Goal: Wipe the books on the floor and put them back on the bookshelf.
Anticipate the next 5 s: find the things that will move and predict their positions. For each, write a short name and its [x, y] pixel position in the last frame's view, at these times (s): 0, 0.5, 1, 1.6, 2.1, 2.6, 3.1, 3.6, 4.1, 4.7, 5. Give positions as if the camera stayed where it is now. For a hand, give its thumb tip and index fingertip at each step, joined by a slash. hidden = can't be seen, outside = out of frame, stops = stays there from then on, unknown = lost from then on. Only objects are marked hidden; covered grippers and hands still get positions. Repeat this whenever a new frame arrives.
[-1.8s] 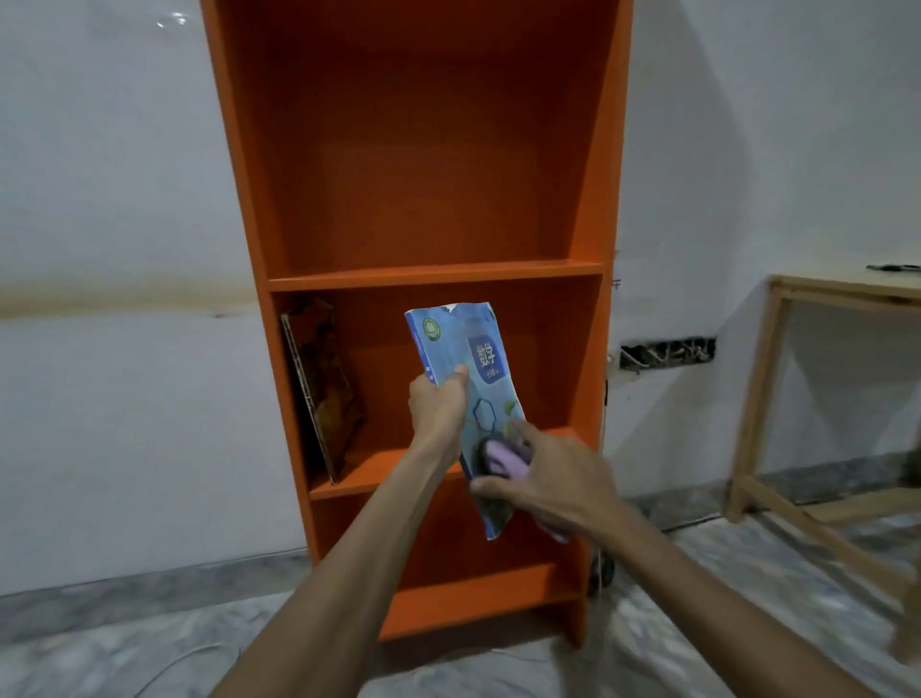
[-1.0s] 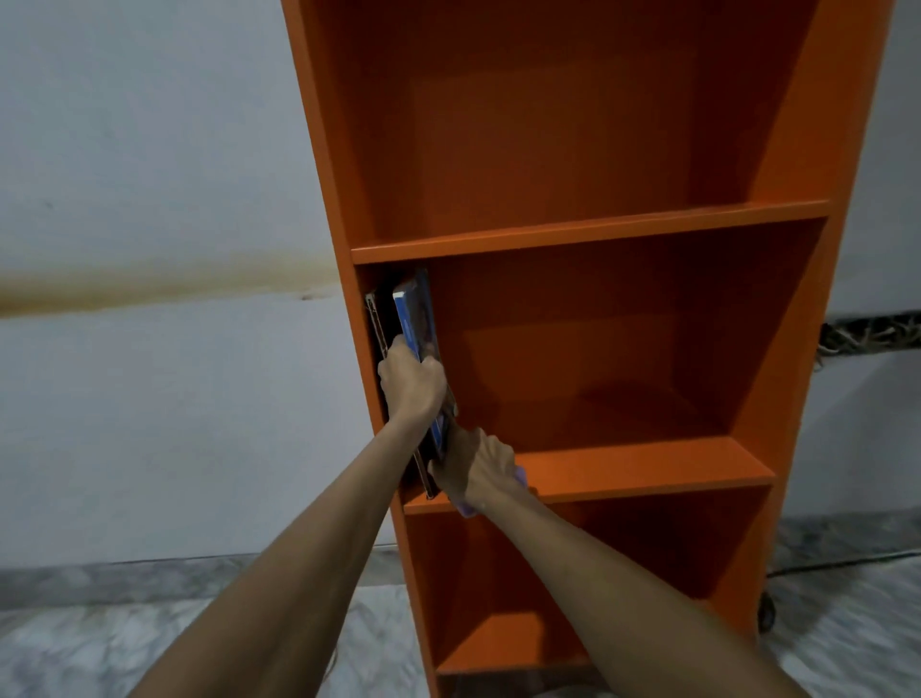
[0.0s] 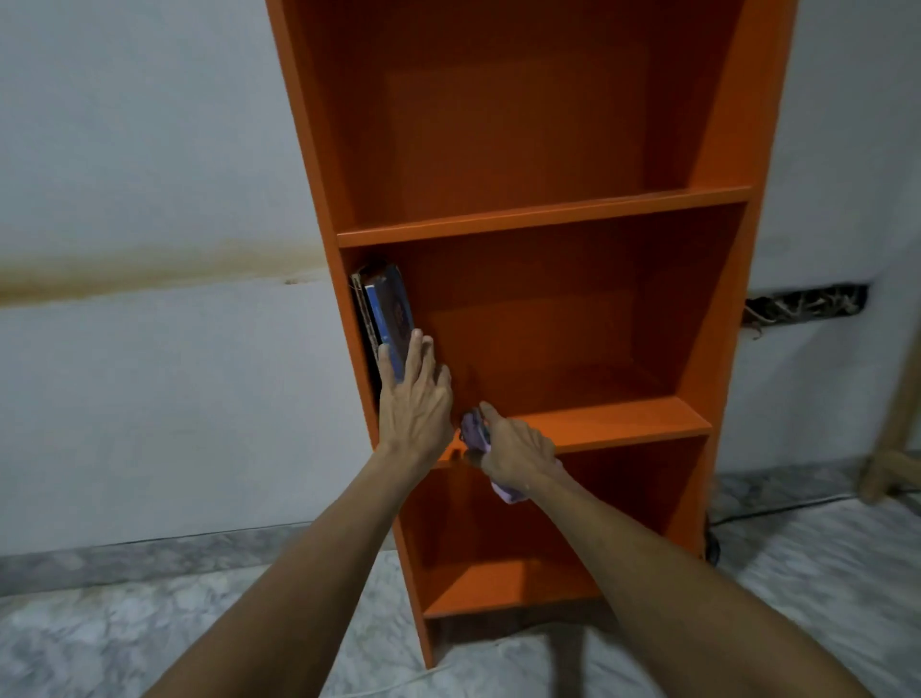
purple cleaning cloth: [484, 449] [845, 603] outside outside outside outside outside outside outside outside outside
teal green book: hidden outside outside outside outside outside outside outside outside [890, 630] outside
left hand: [447, 399]/[442, 357] [744, 553]/[724, 491] outside outside outside outside outside outside [918, 629]/[907, 599] [861, 566]/[919, 597] [873, 556]/outside
right hand: [467, 452]/[484, 401] [816, 596]/[838, 586] outside outside outside outside outside outside outside outside outside

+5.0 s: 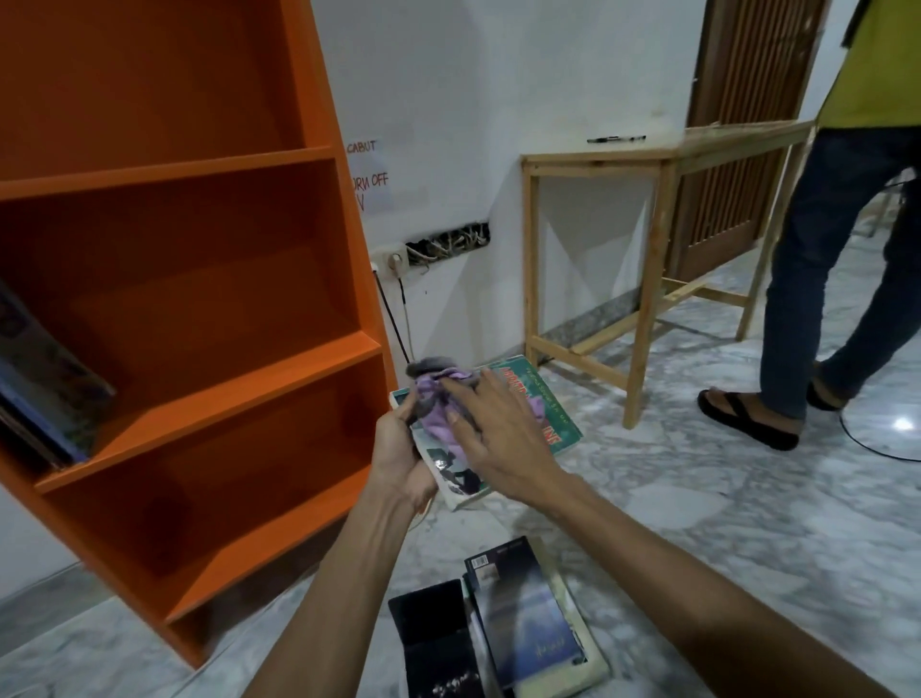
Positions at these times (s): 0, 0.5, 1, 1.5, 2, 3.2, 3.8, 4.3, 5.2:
purple cleaning cloth: [446, 407] [509, 324] [539, 374] [529, 389] [519, 411] [308, 391] [115, 439] [124, 473] [391, 447]
teal green book: [486, 429] [485, 432] [465, 437] [475, 353] [450, 383] [237, 334] [41, 333] [4, 354] [70, 398]
left hand: [422, 394]/[453, 389] [437, 377]/[456, 393] [398, 393]/[414, 398] [400, 348]/[419, 357] [363, 356]/[394, 380] [193, 295]/[211, 300] [27, 320]/[27, 312] [20, 352]/outside [302, 420]/[289, 385]
right hand: [453, 407]/[441, 381] [528, 324]/[510, 302] [540, 343]/[544, 360] [501, 363]/[476, 351] [484, 360]/[480, 354] [278, 406]/[304, 365] [77, 410]/[103, 407] [86, 436]/[103, 431] [373, 441]/[386, 432]

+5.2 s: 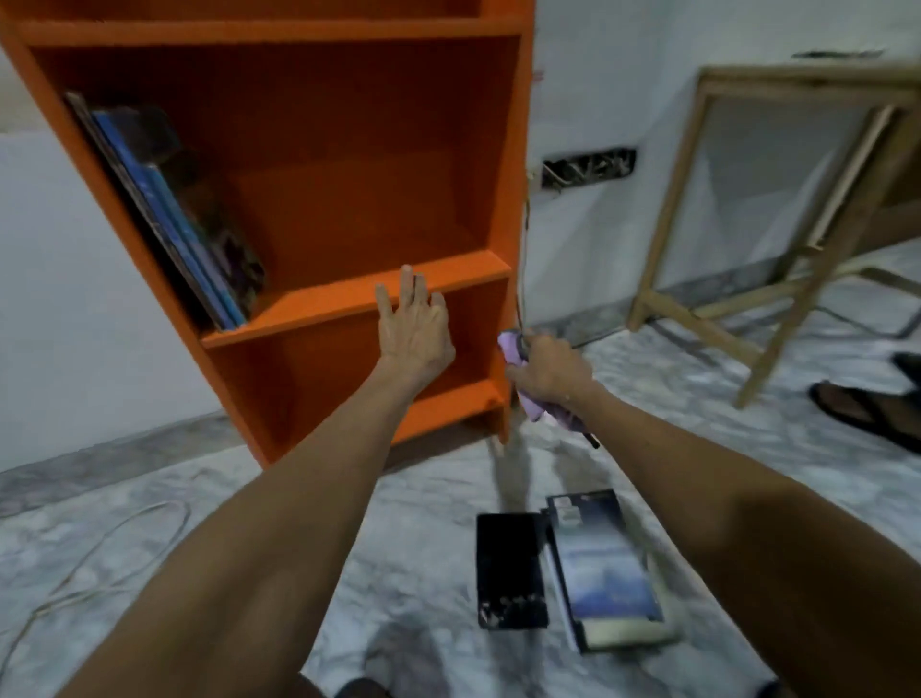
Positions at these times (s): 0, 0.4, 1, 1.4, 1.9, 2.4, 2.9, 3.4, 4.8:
purple cleaning cloth: [524, 377] [669, 525] [670, 629] [678, 595] [710, 456] [631, 374] [691, 302] [732, 269] [536, 338]
blue-purple Sang Pemimpi book: [602, 556] [602, 556] [600, 547] [616, 503] [627, 378] [665, 362] [628, 358] [645, 360] [632, 338]
left hand: [443, 331]/[432, 293] [595, 491]/[581, 474] [606, 599]/[599, 594] [599, 540]/[600, 522] [615, 410]/[620, 399] [631, 400]/[647, 384] [620, 376]/[628, 358] [616, 382]/[629, 352] [549, 318]/[564, 325]
right hand: [509, 366]/[518, 361] [652, 510]/[661, 512] [658, 570]/[655, 597] [665, 539]/[657, 557] [684, 418]/[687, 424] [642, 357]/[629, 328] [700, 300]/[666, 258] [720, 281]/[714, 293] [533, 353]/[525, 328]

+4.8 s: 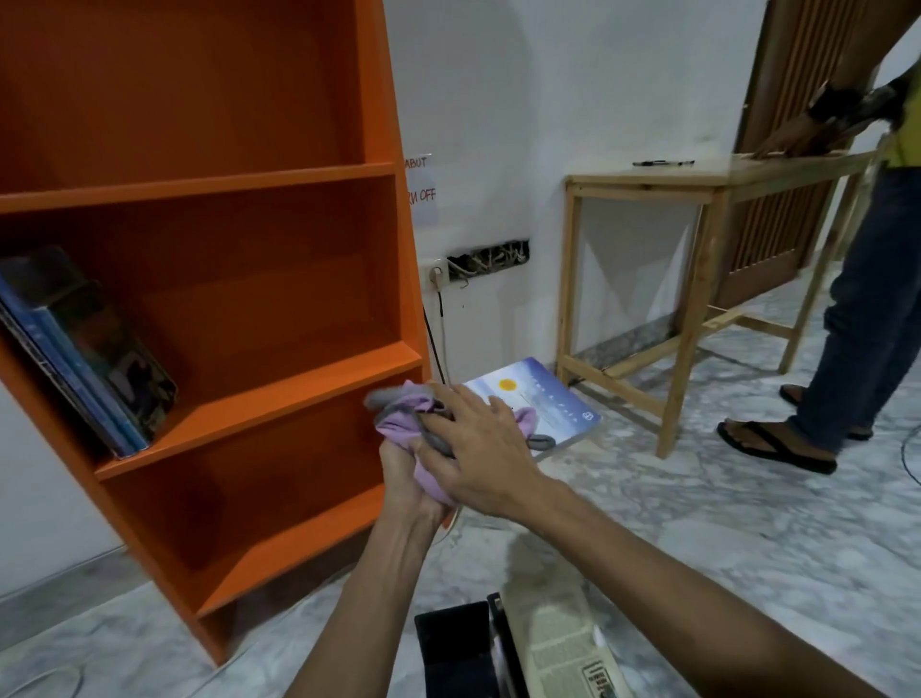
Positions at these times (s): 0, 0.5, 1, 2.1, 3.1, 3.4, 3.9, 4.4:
purple cleaning cloth: [417, 429] [548, 327] [505, 363] [519, 443] [202, 389] [222, 426] [198, 430] [284, 412]
blue-purple Sang Pemimpi book: [511, 414] [491, 432] [480, 440] [445, 400] [149, 323] [111, 337] [97, 351] [131, 376]
left hand: [423, 411]/[448, 411] [425, 407]/[452, 410] [414, 407]/[439, 416] [384, 361]/[411, 388] [137, 303]/[125, 291] [100, 323]/[74, 305] [113, 357]/[120, 315] [209, 367]/[202, 334]
right hand: [413, 444]/[410, 420] [548, 326]/[543, 318] [500, 355]/[502, 357] [472, 394]/[465, 376] [170, 407]/[198, 389] [140, 407]/[161, 394] [146, 421]/[169, 412] [265, 417]/[281, 409]

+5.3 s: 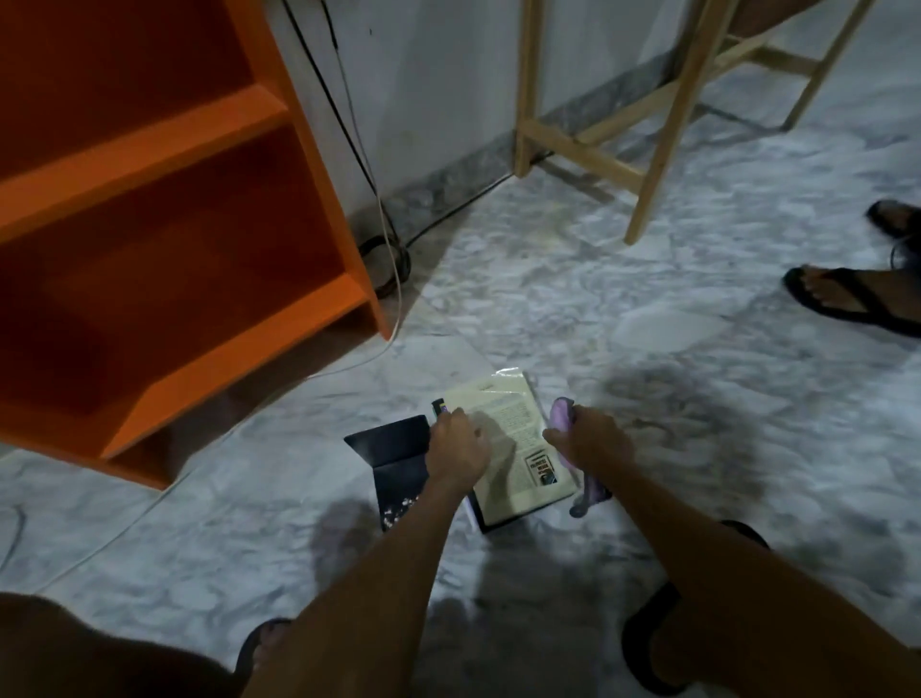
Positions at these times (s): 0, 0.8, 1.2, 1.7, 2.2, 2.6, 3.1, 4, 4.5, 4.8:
purple cleaning cloth: [568, 439] [560, 486] [558, 513] [515, 250] outside outside [588, 119] [334, 122] [416, 21] outside
thick cream Hukum Telematika book: [508, 446] [499, 440] [497, 428] [478, 262] [443, 39] [439, 75] outside [184, 197] [137, 157] [206, 174]
left hand: [478, 429]/[469, 428] [485, 480]/[481, 485] [484, 464]/[477, 449] [462, 318]/[467, 292] [412, 218]/[416, 169] [405, 229]/[418, 171] [312, 145]/[342, 107] [250, 223]/[297, 183] [223, 230]/[247, 199] [239, 197]/[281, 170]
right hand: [544, 431]/[562, 432] [539, 476]/[553, 478] [528, 465]/[530, 484] [481, 257]/[491, 224] outside outside outside/[541, 53] [278, 187]/[297, 88] [404, 49]/[409, 42] outside

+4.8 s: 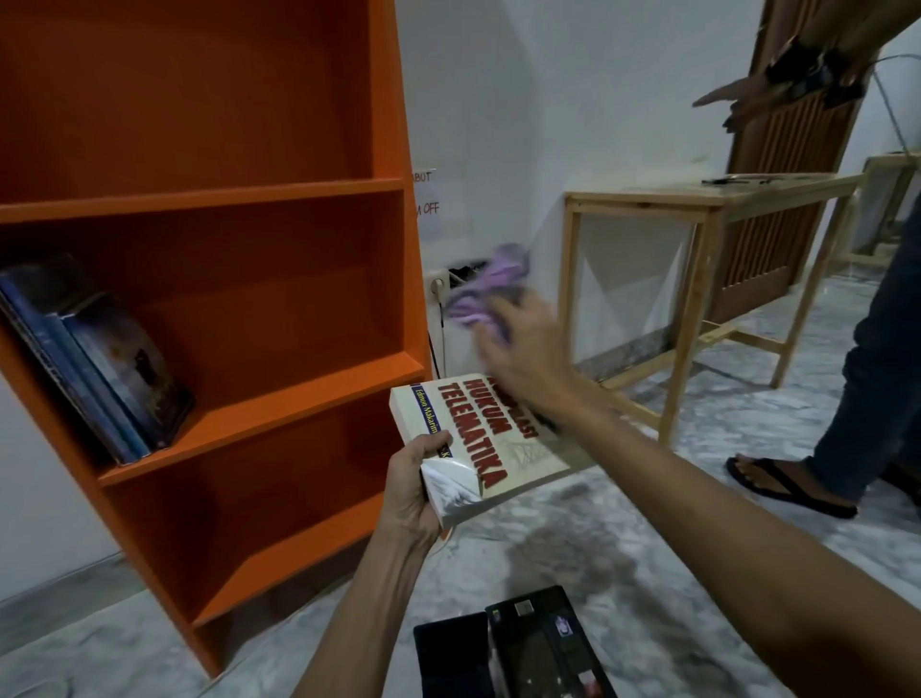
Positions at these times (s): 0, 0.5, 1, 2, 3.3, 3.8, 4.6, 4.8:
purple cleaning cloth: [489, 295] [525, 352] [554, 413] [432, 373] [205, 444] [212, 445] [264, 422] [323, 427]
thick cream Hukum Telematika book: [486, 439] [473, 433] [416, 378] [345, 369] [134, 353] [139, 363] [146, 358] [115, 335]
left hand: [452, 436]/[462, 421] [412, 436]/[433, 422] [376, 390]/[380, 380] [324, 353]/[323, 361] [153, 352]/[122, 340] [161, 346]/[89, 282] [139, 354]/[75, 287] [216, 361]/[142, 305]
right hand: [476, 320]/[471, 304] [519, 344]/[524, 353] [540, 369]/[538, 383] [387, 414]/[389, 364] [190, 450]/[197, 428] [174, 432]/[199, 427] [245, 415]/[251, 410] [307, 422]/[320, 408]

